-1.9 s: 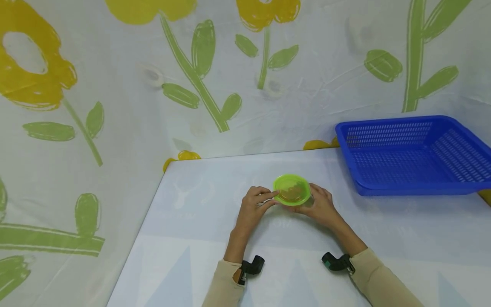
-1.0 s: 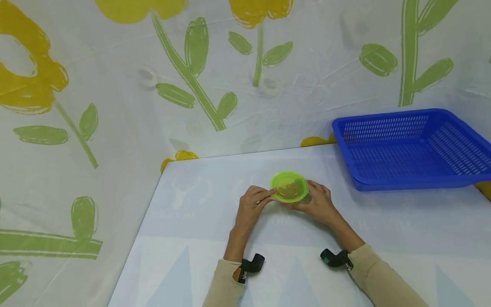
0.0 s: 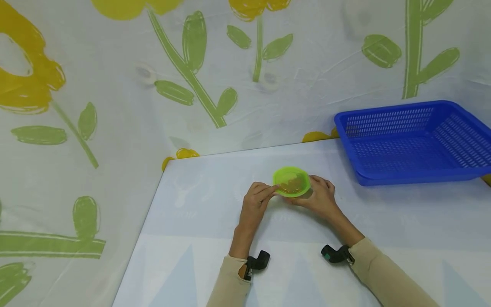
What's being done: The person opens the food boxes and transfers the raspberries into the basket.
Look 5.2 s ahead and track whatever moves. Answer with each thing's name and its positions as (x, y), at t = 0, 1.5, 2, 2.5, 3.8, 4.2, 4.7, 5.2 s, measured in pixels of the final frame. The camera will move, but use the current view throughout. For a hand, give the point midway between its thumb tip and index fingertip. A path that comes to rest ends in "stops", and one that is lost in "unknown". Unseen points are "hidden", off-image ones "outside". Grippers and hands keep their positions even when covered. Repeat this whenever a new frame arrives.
green plastic lid: (292, 182) (275, 167) (258, 170) (256, 175) (260, 179) stops
left hand: (277, 192) (262, 181) (251, 181) (248, 184) (257, 179) (270, 177) (274, 179) (275, 179)

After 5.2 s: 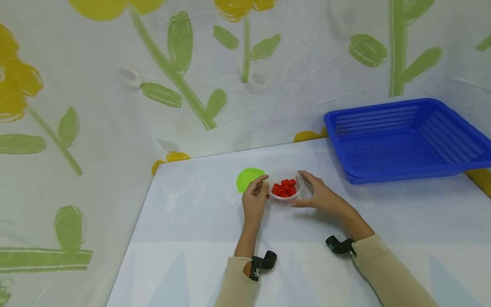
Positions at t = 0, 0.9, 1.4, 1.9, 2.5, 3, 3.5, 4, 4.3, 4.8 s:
red raspberry: hidden hidden hidden hidden (286, 176) (301, 164) (329, 145) (347, 129) (353, 123) (356, 116)
right hand: (293, 187) (287, 188) (287, 191) (286, 190) (289, 179) (304, 170) (332, 152) (350, 135) (355, 129) (357, 121)

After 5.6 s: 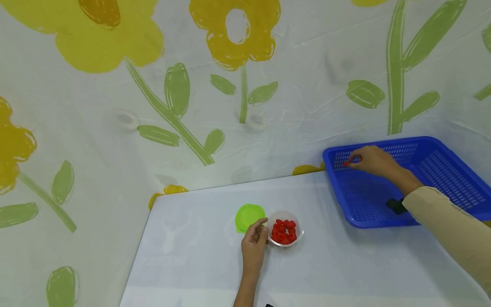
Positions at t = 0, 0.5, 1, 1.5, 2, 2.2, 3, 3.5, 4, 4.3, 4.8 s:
red raspberry: (347, 164) (342, 170) (340, 173) stops
red raspberry: hidden hidden hidden hidden hidden hidden hidden hidden hidden (290, 221) (298, 202)
right hand: (348, 167) (343, 175) (341, 176) (339, 171) (325, 176) (313, 192) (291, 225) (291, 227) (291, 227) (290, 225) (298, 206)

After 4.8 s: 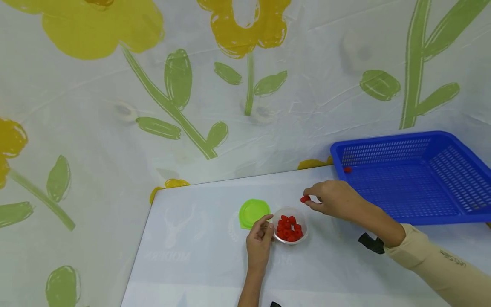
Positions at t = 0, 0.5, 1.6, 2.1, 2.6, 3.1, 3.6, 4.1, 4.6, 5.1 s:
red raspberry: (305, 199) (326, 174) (353, 160) (357, 163) (357, 165) stops
right hand: (305, 203) (326, 180) (353, 163) (357, 167) (356, 169) (356, 171) (357, 169) (351, 166) (339, 174) (323, 191)

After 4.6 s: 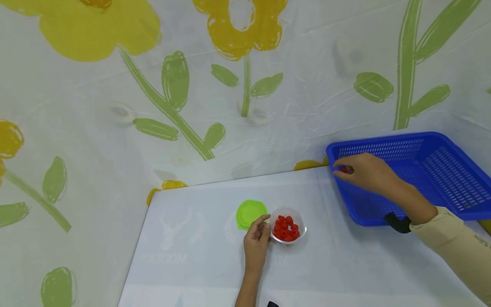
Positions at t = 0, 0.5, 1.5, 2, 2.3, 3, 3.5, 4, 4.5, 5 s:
red raspberry: hidden hidden hidden hidden hidden hidden hidden hidden (284, 227) (302, 208)
right hand: (334, 174) (319, 191) (294, 221) (287, 233) (286, 235) (286, 237) (285, 235) (284, 235) (285, 232) (303, 212)

